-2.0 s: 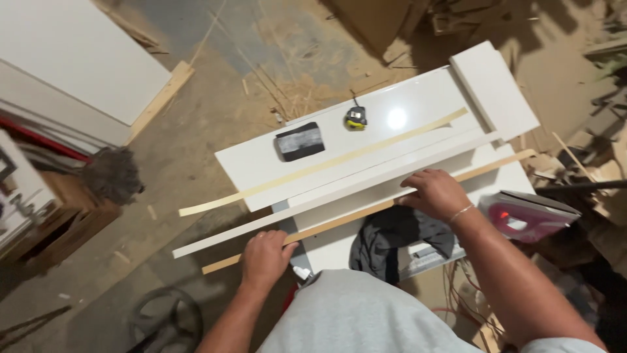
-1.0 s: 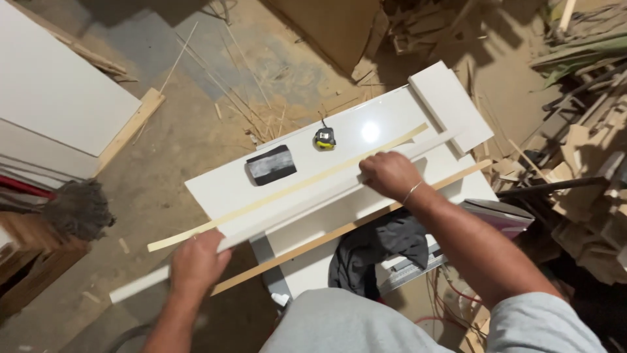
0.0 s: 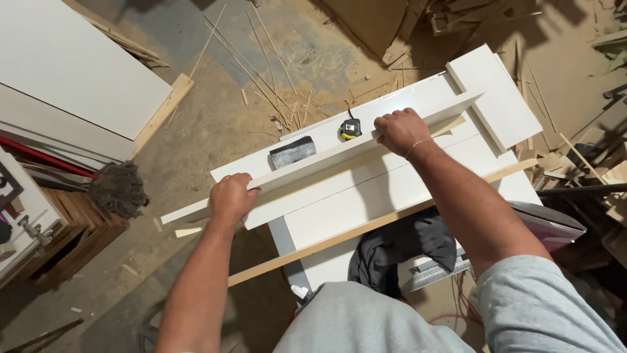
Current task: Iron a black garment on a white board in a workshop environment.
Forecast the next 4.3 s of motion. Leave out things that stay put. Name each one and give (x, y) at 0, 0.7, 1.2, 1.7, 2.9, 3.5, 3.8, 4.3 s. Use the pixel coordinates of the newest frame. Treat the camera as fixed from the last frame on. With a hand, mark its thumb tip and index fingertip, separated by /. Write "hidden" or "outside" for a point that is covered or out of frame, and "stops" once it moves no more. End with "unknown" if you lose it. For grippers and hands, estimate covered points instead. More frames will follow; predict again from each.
long white board with raw tan edge: (362, 229) (356, 234) (357, 222) (312, 234) (349, 212) (341, 215) stops
black garment: (394, 250) (394, 250) (394, 250) (394, 250) (370, 236) (362, 251) stops
left hand: (254, 190)/(250, 185) (286, 259)/(274, 235) (290, 251)/(274, 251) (239, 273)/(226, 274) (275, 251)/(261, 251) (269, 254)/(257, 252) (269, 255)/(261, 241) (286, 249)/(273, 233)
right hand: (380, 140)/(380, 128) (376, 235)/(375, 210) (363, 230)/(357, 204) (369, 229)/(376, 191) (345, 260)/(345, 256) (413, 151)/(420, 145) (440, 133)/(450, 124) (449, 133)/(446, 134)

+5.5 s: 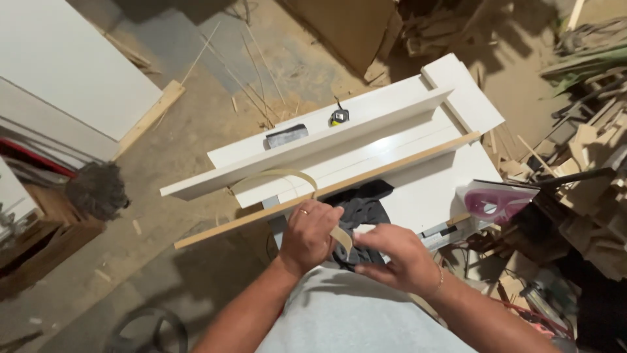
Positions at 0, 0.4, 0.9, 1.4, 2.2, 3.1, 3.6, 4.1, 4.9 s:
edge banding strip: (340, 235) (367, 222) (390, 186) (395, 158) (334, 194) (344, 184) (332, 189) (322, 194) (326, 190)
left hand: (340, 224)/(342, 209) (355, 206)/(374, 193) (315, 201)/(329, 185) (249, 232)/(262, 204) (195, 253)/(190, 258) (173, 243)/(174, 251) (174, 244)/(174, 248) (174, 245)/(171, 241) (274, 217)/(269, 206)
right hand: (354, 268)/(353, 237) (406, 225)/(393, 224) (504, 149)/(518, 149) (546, 89)/(552, 92) (478, 136)/(483, 140) (471, 132)/(476, 139) (477, 133)/(480, 141) (467, 135)/(473, 132) (394, 169)/(393, 162)

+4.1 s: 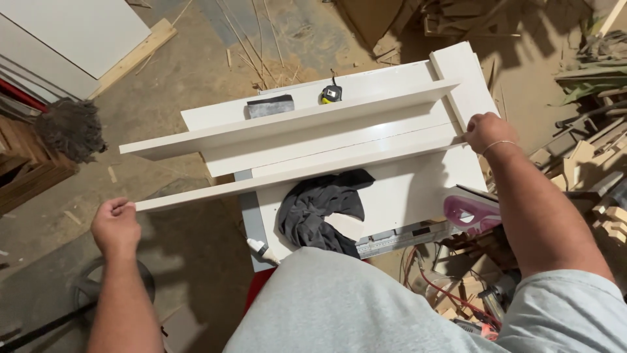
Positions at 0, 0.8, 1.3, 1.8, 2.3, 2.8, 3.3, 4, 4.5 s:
black garment: (313, 209) (313, 209) (313, 209) (312, 208) (317, 208) (327, 205) (297, 235) (298, 234) (308, 249)
small white wooden block: (345, 226) (345, 226) (345, 226) (345, 226) (345, 226) (345, 221) (346, 216) (383, 211) (383, 211)
left hand: (130, 205)/(127, 201) (240, 192)/(237, 179) (235, 191)/(233, 180) (276, 199)/(268, 189) (299, 226)/(294, 226) (326, 220)/(334, 208) (261, 228)/(273, 235) (273, 225)/(278, 216) (288, 245)/(292, 237)
right hand: (462, 136)/(468, 134) (377, 161)/(377, 153) (377, 161)/(377, 153) (348, 195)/(352, 190) (357, 183)/(362, 183) (331, 234)/(334, 226) (350, 233)/(357, 222) (308, 236)/(305, 224) (302, 241)/(305, 241)

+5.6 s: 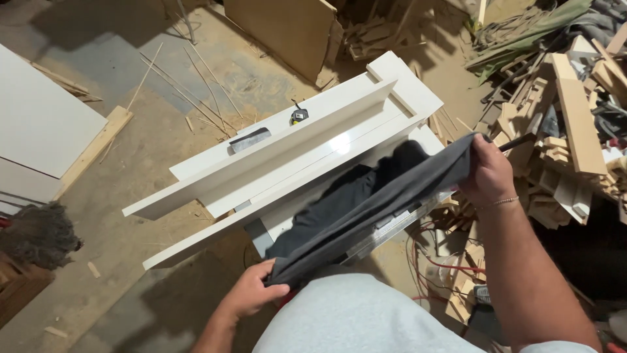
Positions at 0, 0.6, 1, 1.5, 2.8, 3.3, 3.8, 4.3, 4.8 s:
black garment: (367, 211) (376, 177) (369, 149) (356, 165) (340, 176) (329, 180) (337, 174) (349, 170) (352, 167)
left hand: (287, 286)/(292, 273) (268, 244)/(260, 244) (246, 206)/(237, 196) (279, 182)/(261, 174) (294, 198)/(300, 192) (246, 220)/(237, 220) (281, 201)/(270, 192) (298, 190)/(290, 181) (296, 190)/(288, 183)
right hand: (478, 134)/(471, 143) (467, 95)/(463, 108) (467, 73)/(466, 84) (421, 102)/(425, 100) (341, 170)/(335, 151) (341, 170)/(335, 151) (342, 171)/(337, 152) (410, 130)/(407, 122) (427, 116)/(426, 114)

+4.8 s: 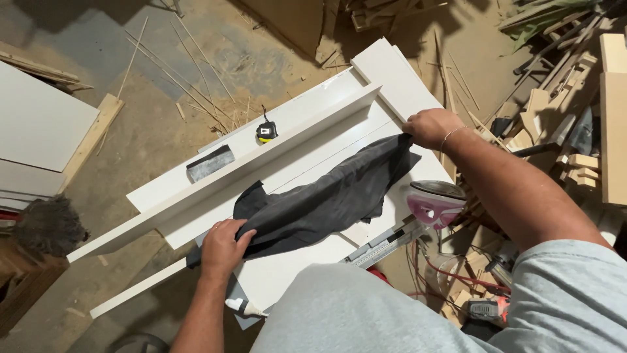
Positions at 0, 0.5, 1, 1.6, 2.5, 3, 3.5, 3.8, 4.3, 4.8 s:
black garment: (318, 204) (320, 202) (321, 200) (321, 201) (329, 190) (324, 199) (323, 199) (322, 199) (346, 194) (334, 179)
small white wooden block: (358, 234) (358, 234) (358, 234) (358, 234) (317, 247) (321, 252) (310, 257) (326, 251) stops
pink and white clothes iron: (435, 204) (435, 204) (435, 204) (435, 204) (435, 204) (435, 204) (435, 204) (435, 204) (440, 200) (441, 192)
left hand: (253, 231)/(245, 222) (254, 233)/(244, 223) (253, 233)/(244, 224) (254, 232)/(245, 224) (297, 207)/(289, 192) (300, 205)/(289, 198) (300, 206)/(288, 197) (301, 204)/(288, 197) (348, 181)/(336, 166) (403, 141)/(394, 133)
right hand: (414, 138)/(414, 134) (418, 133)/(420, 123) (417, 127)/(423, 131) (429, 120)/(434, 119) (336, 260)/(335, 242) (339, 267)/(337, 250) (339, 275)/(339, 252) (367, 265)/(371, 250) (432, 232)/(439, 224) (423, 121)/(419, 126)

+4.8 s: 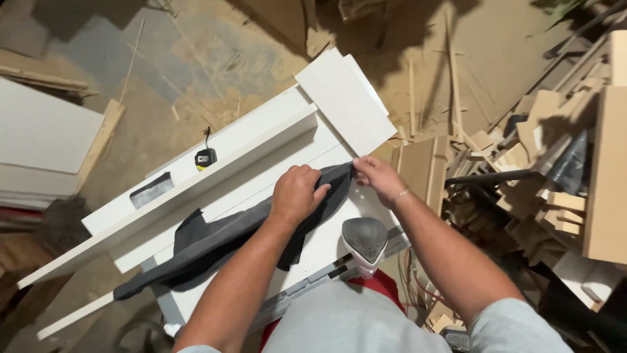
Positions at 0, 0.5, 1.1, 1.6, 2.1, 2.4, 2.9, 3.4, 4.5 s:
black garment: (245, 230) (245, 228) (263, 225) (230, 238) (225, 235) (209, 240) (221, 238) (219, 238) (213, 242)
left hand: (326, 187)/(318, 177) (327, 185)/(320, 174) (259, 224)/(251, 212) (288, 212)/(279, 206) (286, 211)/(276, 206) (274, 207)/(270, 202) (285, 211)/(274, 205) (284, 210)/(274, 206) (273, 213)/(259, 205)
right hand: (355, 161)/(356, 164) (344, 165)/(351, 167) (349, 161)/(355, 161) (350, 153)/(356, 153) (337, 159)/(342, 157) (277, 259)/(270, 255) (275, 186)/(302, 177) (270, 178)/(269, 174) (268, 190)/(275, 183)

